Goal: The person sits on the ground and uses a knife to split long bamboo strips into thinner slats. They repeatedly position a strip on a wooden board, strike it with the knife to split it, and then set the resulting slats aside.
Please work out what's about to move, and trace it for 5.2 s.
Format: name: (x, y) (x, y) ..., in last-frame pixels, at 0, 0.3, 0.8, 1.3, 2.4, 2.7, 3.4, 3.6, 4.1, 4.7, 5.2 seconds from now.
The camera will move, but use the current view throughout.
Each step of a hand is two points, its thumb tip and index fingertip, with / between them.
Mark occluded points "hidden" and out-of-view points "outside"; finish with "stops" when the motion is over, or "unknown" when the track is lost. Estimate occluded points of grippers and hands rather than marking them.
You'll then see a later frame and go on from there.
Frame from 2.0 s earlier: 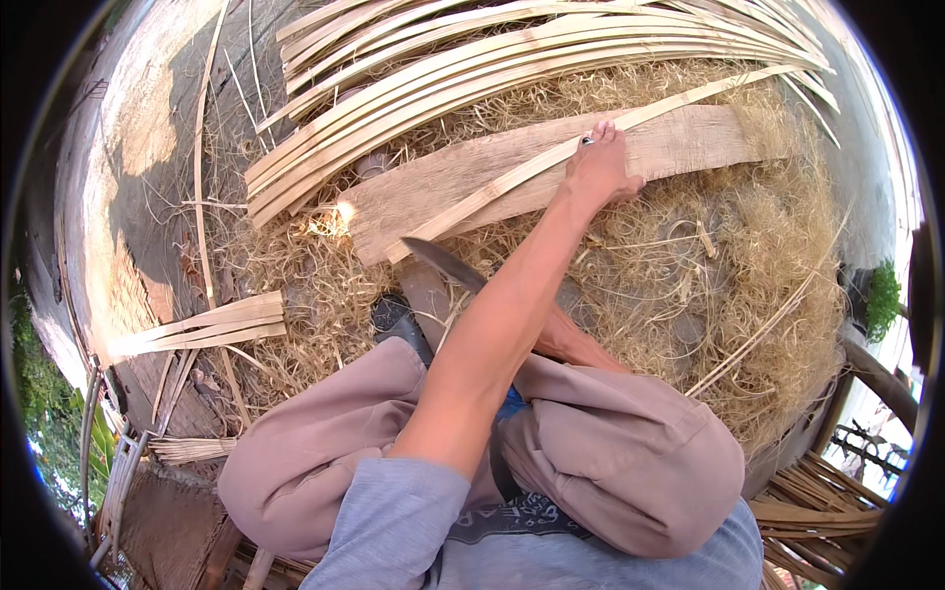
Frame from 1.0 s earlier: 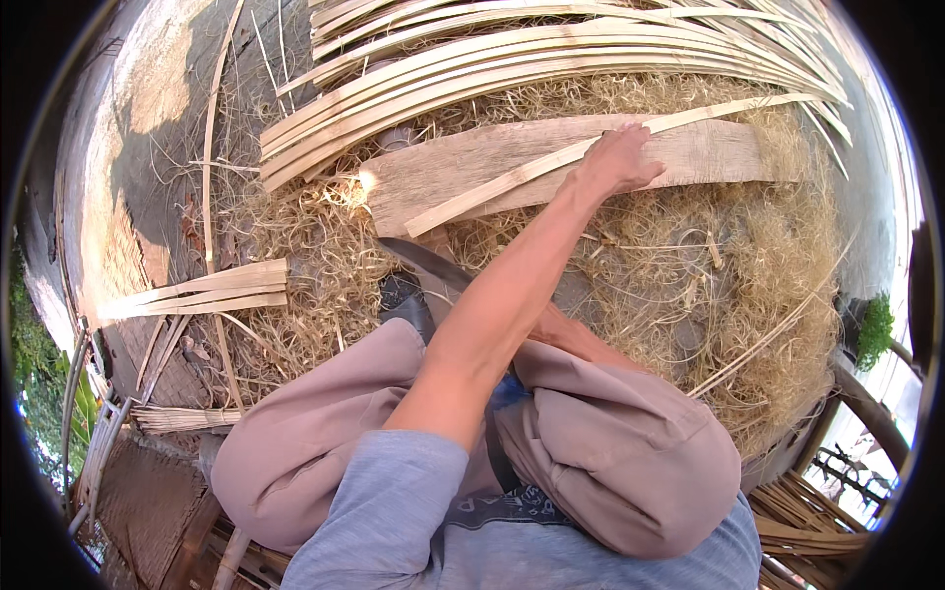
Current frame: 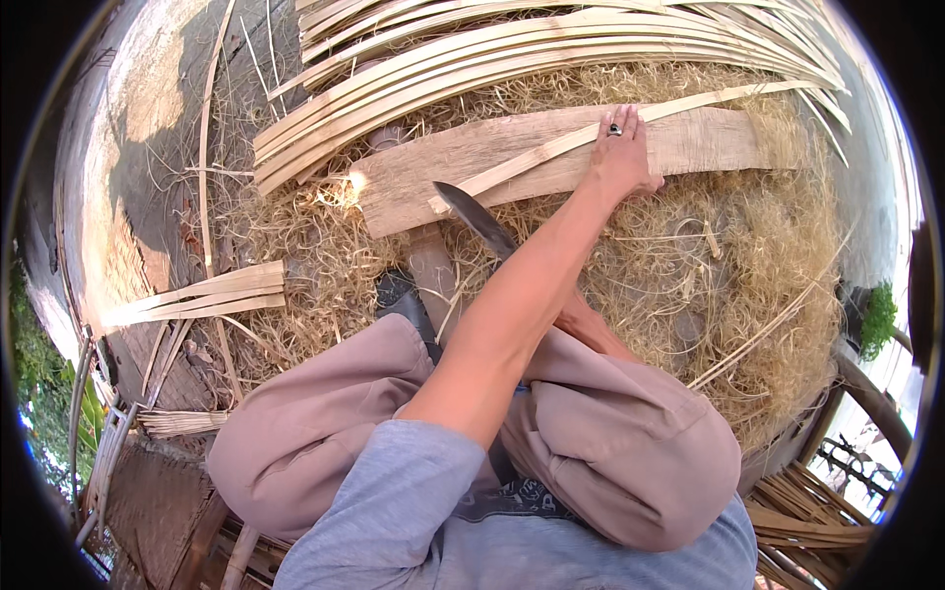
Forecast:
large knife with black handle: (495, 237) (470, 263) (523, 212) (526, 204) (549, 184) (559, 172) (417, 306) (520, 193) (553, 173) (536, 193) (524, 197)
long thin bamboo strip: (594, 133) (592, 135) (583, 128) (577, 135) (579, 139) (577, 138) (576, 142) (581, 140) (580, 143) (575, 148) (573, 149)
left hand: (661, 188)/(636, 120) (656, 172)/(636, 117) (631, 118)/(630, 122) (624, 121)/(618, 112) (628, 118)/(627, 127) (628, 117)/(627, 123) (632, 122)/(629, 122) (642, 127)/(631, 123) (643, 122)/(642, 120) (640, 130)/(639, 122) (640, 133)/(635, 129)
right hand: (514, 275)/(517, 258) (514, 275)/(515, 260) (535, 271)/(531, 260) (543, 253)/(539, 252) (516, 244)/(525, 234) (525, 241)/(534, 228) (464, 308)/(466, 280) (508, 255)/(516, 236) (527, 256)/(528, 250) (503, 272)/(506, 255) (490, 275)/(496, 249)

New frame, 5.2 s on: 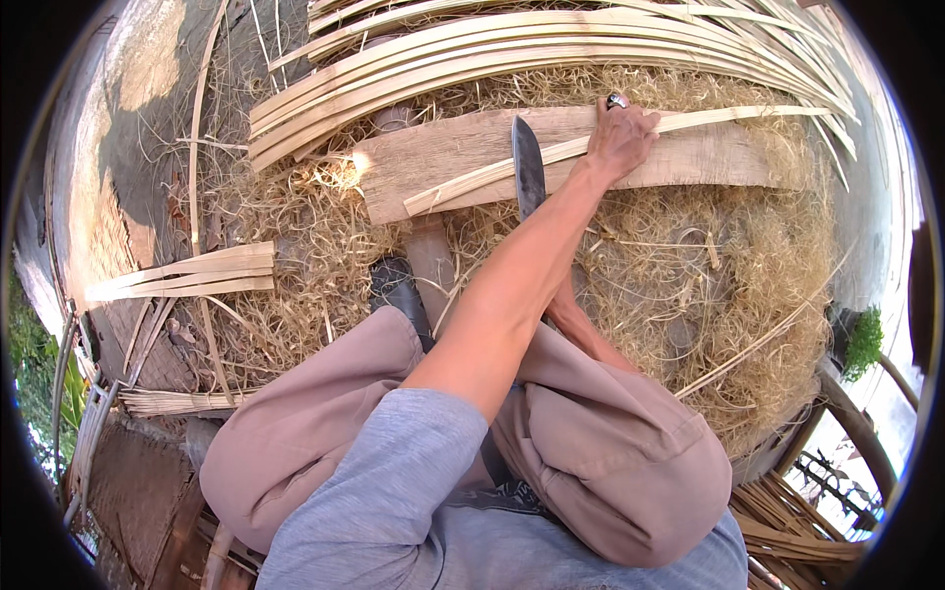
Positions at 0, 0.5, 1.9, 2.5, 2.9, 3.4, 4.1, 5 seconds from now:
large knife with black handle: (532, 192) (511, 190) (584, 198) (587, 186) (494, 205) (647, 150) (524, 227) (544, 209)
long thin bamboo strip: (582, 146) (580, 146) (655, 159) (593, 163) (619, 147) (614, 153) (576, 175) (565, 177)
left hand: (652, 136)/(647, 131) (649, 135)/(645, 129) (470, 232)/(472, 211) (359, 278)/(365, 256) (405, 252)/(388, 257) (411, 252)/(392, 261) (429, 244)/(409, 262) (447, 242)/(444, 226)
right hand: (492, 270)/(499, 243) (488, 281)/(491, 255) (575, 256)/(596, 264) (625, 223)/(640, 243) (531, 246)/(554, 248) (641, 192)/(651, 219) (570, 251)/(589, 263) (573, 248)/(591, 260)

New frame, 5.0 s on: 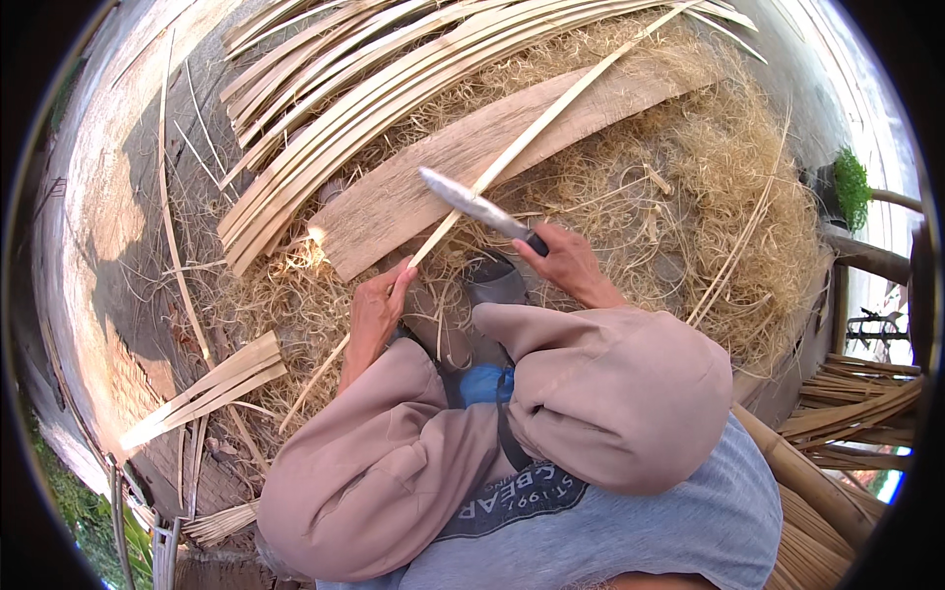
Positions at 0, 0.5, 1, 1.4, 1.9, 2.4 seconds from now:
large knife with black handle: (486, 212) (514, 174) (457, 211) (445, 232) (533, 145) (570, 123)
long thin bamboo strip: (489, 177) (481, 177) (470, 177) (472, 177) (477, 187) (479, 188)
left hand: (412, 273)/(408, 262) (405, 272)/(406, 274) (392, 258)/(390, 281) (391, 268)/(386, 277) (400, 273)/(393, 271) (415, 274)/(397, 265)
right hand: (523, 234)/(548, 238) (547, 197)/(569, 213) (508, 219)/(535, 224) (496, 231)/(526, 237) (553, 180)/(575, 200) (580, 152)/(598, 178)

